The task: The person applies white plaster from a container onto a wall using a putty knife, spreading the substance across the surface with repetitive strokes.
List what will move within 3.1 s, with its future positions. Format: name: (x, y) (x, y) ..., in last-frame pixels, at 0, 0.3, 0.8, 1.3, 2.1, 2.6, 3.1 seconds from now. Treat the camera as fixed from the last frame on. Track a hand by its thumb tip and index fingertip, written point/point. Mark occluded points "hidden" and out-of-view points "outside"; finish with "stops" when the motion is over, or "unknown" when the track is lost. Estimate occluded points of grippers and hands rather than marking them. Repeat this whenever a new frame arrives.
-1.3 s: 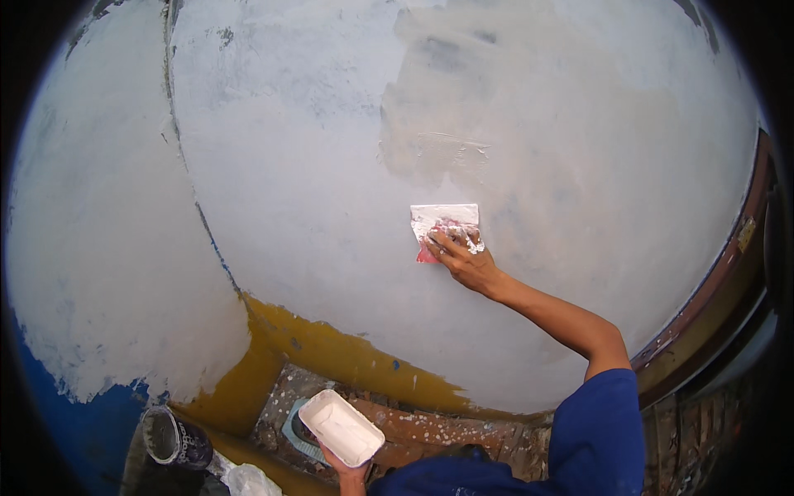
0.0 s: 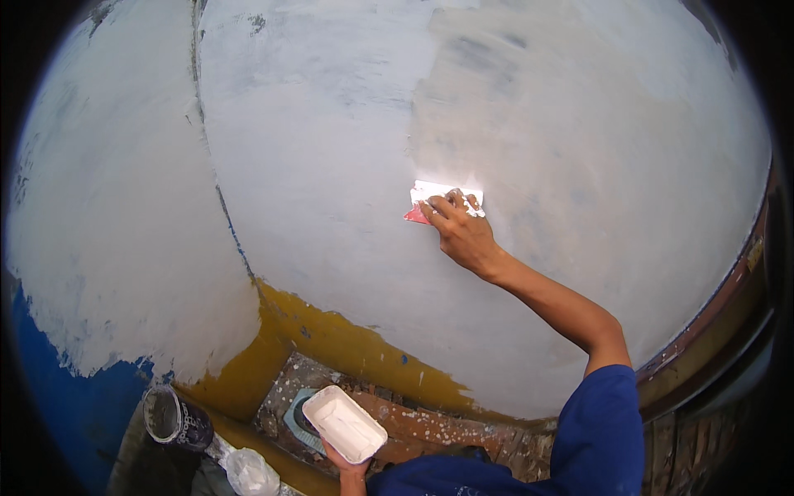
red plaster-covered putty knife: (444, 203) (433, 43) (421, 24) (399, 127) (424, 28) (415, 88) (419, 37)
right hand: (446, 216)/(427, 200) (429, 72)/(407, 52) (418, 44)/(389, 30) (400, 137)/(376, 124) (421, 49)/(396, 33) (412, 120)/(391, 101) (412, 62)/(391, 47)

